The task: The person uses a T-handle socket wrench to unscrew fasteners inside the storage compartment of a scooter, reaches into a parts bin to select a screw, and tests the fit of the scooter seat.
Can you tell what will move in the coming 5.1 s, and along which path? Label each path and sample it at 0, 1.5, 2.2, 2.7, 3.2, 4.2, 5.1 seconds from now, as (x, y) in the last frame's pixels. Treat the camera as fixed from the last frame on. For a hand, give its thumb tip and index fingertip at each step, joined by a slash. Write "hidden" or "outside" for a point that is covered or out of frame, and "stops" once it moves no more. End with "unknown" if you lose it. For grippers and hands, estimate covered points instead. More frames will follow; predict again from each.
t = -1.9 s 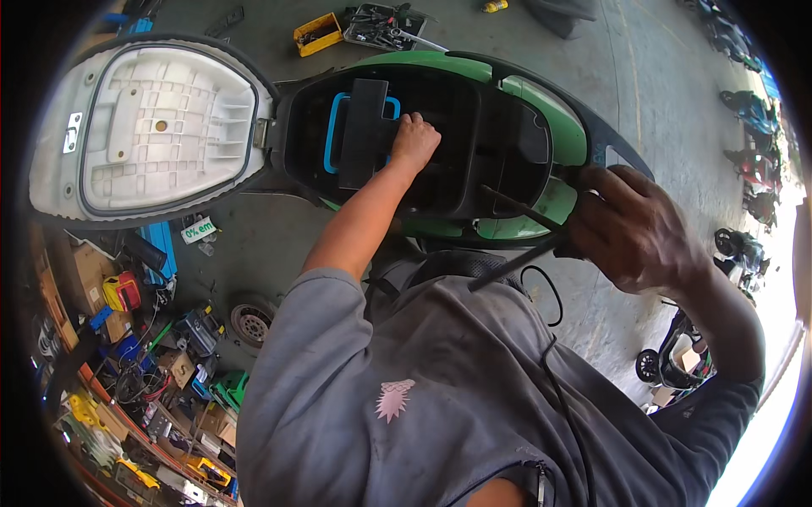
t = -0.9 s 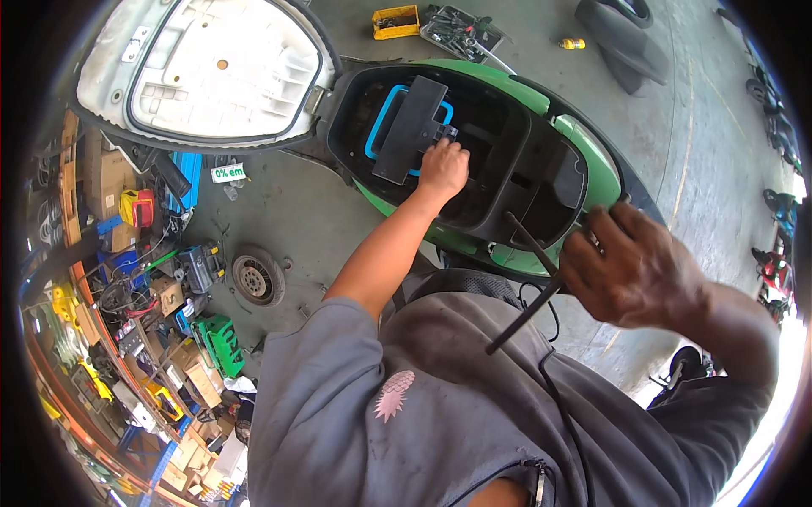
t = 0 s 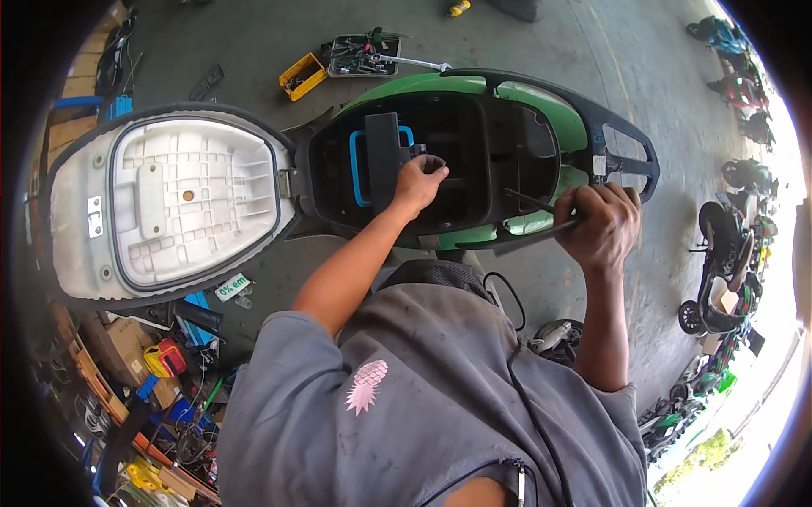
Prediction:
black T-handle socket wrench: (548, 213) (555, 176) (536, 198) (528, 162) (523, 100) (527, 83) (516, 64)
left hand: (444, 170)/(443, 167) (467, 129)/(470, 126) (487, 151)/(491, 137) (490, 153)/(488, 132) (519, 114)/(520, 101) (550, 95)/(549, 79) (520, 82)/(529, 74)
right hand: (571, 191)/(580, 213) (610, 194)/(612, 213) (561, 229)/(568, 206) (566, 161)/(566, 150) (551, 98)/(536, 69) (532, 114)/(535, 84) (559, 110)/(538, 86)

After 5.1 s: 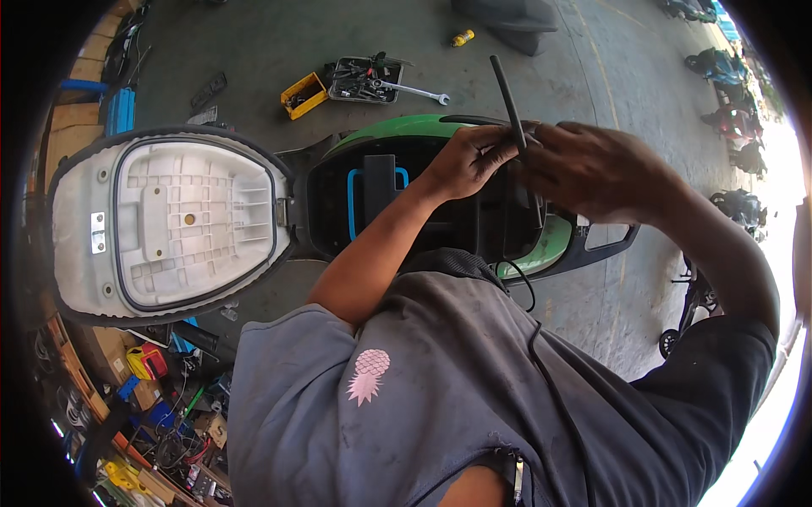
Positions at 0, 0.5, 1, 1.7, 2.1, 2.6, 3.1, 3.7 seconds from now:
black T-handle socket wrench: (518, 134) (547, 147) (545, 153) (534, 149) (540, 169) (505, 136) (523, 144) (536, 162)
left hand: (519, 150)/(528, 141) (542, 164)/(547, 156) (544, 173)/(547, 160) (544, 168)/(553, 153) (547, 193)/(549, 178) (481, 128)/(497, 125) (611, 237)/(566, 191) (477, 137)/(477, 112)
right hand: (551, 185)/(535, 162) (565, 154)/(566, 134) (552, 154)/(561, 135) (609, 214)/(582, 194) (574, 181)/(546, 174) (524, 148)/(546, 144) (648, 128)/(642, 107) (594, 190)/(596, 194)

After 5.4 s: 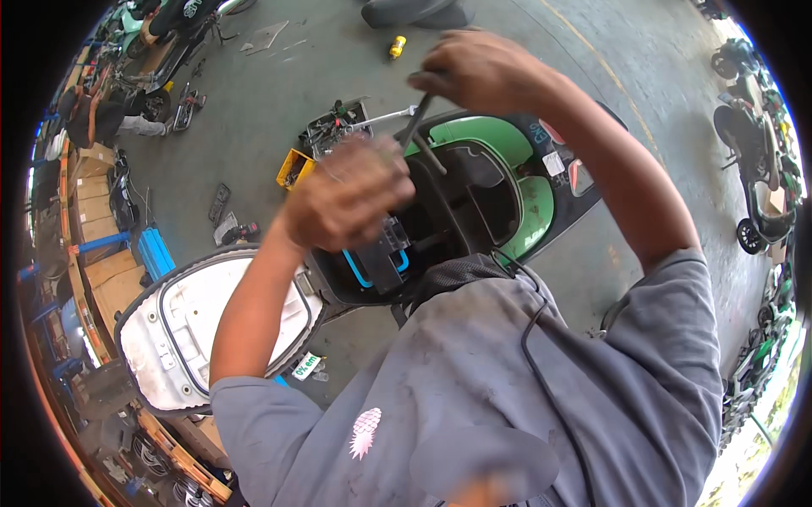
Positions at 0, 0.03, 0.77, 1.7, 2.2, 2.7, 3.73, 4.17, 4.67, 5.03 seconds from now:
black T-handle socket wrench: (412, 129) (402, 139) (384, 173) (451, 156) (468, 184) (425, 156) (455, 169) (410, 167) (456, 178) (399, 180)
left hand: (397, 225)/(398, 206) (373, 204)/(374, 176) (468, 252)/(478, 238) (448, 149)/(447, 149) (452, 132)/(464, 173) (427, 122)/(432, 153) (438, 139)/(453, 148) (438, 148)/(440, 153) (452, 153)/(457, 145) (373, 186)/(381, 165)
right hand: (411, 96)/(430, 92) (429, 98)/(449, 101) (426, 351)/(408, 346) (392, 243)/(395, 233) (501, 150)/(468, 125) (464, 227)/(439, 202) (443, 159)/(419, 149) (407, 176)/(411, 145) (459, 179)/(402, 177) (435, 171)/(451, 145)

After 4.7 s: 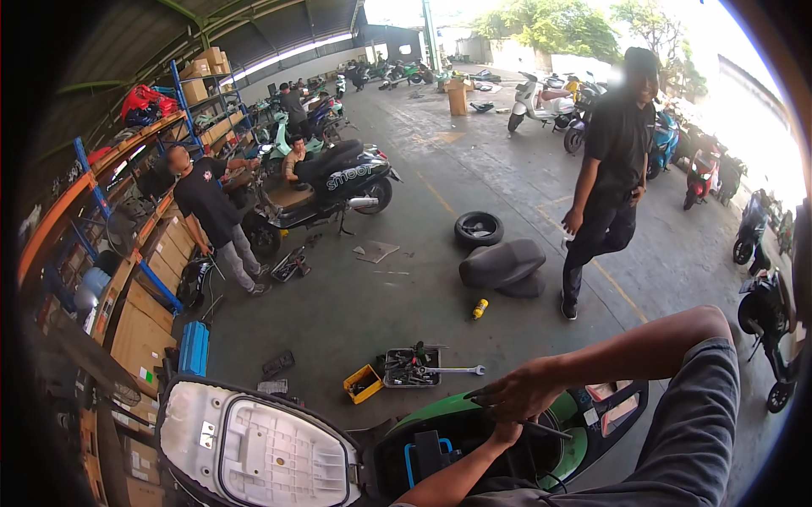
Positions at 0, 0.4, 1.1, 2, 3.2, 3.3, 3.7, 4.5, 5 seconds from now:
black T-handle socket wrench: (523, 423) (491, 416) (517, 415) (505, 404) (517, 409) (505, 409) (507, 420) stops
left hand: (520, 407)/(523, 402) (473, 417)/(481, 405) (542, 385)/(533, 382) (460, 408)/(459, 387) (547, 415)/(556, 389) (545, 437)/(561, 416) outside (481, 449)/(477, 447) (443, 458)/(444, 455)
right hand: (531, 421)/(496, 415) (516, 414)/(530, 399) (464, 476)/(461, 472) (556, 395)/(557, 398) (486, 433)/(476, 433) (472, 422)/(476, 423) (486, 413)/(492, 414) (497, 404)/(506, 403) (524, 401)/(523, 392)

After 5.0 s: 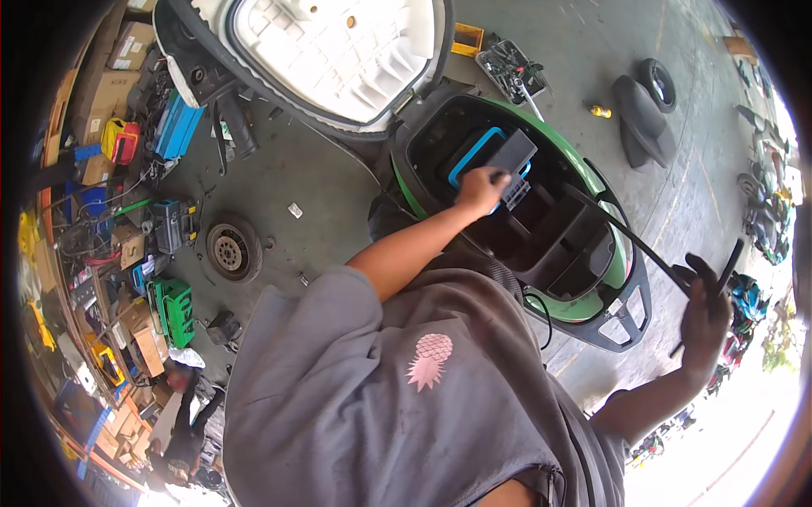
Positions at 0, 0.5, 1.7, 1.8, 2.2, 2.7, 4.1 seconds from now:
black T-handle socket wrench: (652, 255) (493, 214) (504, 231) (500, 236) (475, 244) (473, 218) (380, 252)
left hand: (506, 178)/(505, 175) (442, 151)/(451, 153) (415, 199)/(427, 201) (413, 206)/(425, 207) (398, 198)/(408, 196) (407, 187)/(385, 186) (355, 181)/(364, 184)
right hand: (690, 278)/(685, 265) (524, 249)/(522, 250) (567, 255)/(570, 254) (569, 262)/(569, 262) (548, 295)/(561, 296) (534, 254)/(544, 251) (446, 126)/(470, 112)

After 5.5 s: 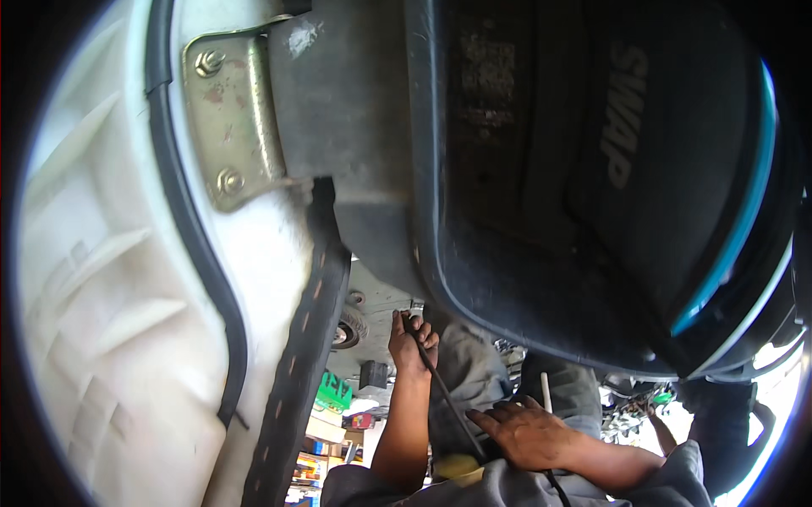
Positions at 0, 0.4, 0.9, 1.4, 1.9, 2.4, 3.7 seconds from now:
black T-handle socket wrench: (449, 401) (446, 400) (462, 386) (465, 383) (506, 418) (698, 273) outside
left hand: (395, 312)/(408, 316) (373, 325)/(379, 330) (381, 320)/(393, 325) (381, 320)/(393, 324) (356, 352)/(372, 345) (520, 7)/(554, 17) (472, 34)/(497, 27)
right hand: (504, 437)/(478, 411) (508, 440)/(484, 403) (491, 438)/(500, 396) (497, 431)/(502, 396) (580, 454)/(581, 430) (703, 493)/(734, 452) unknown

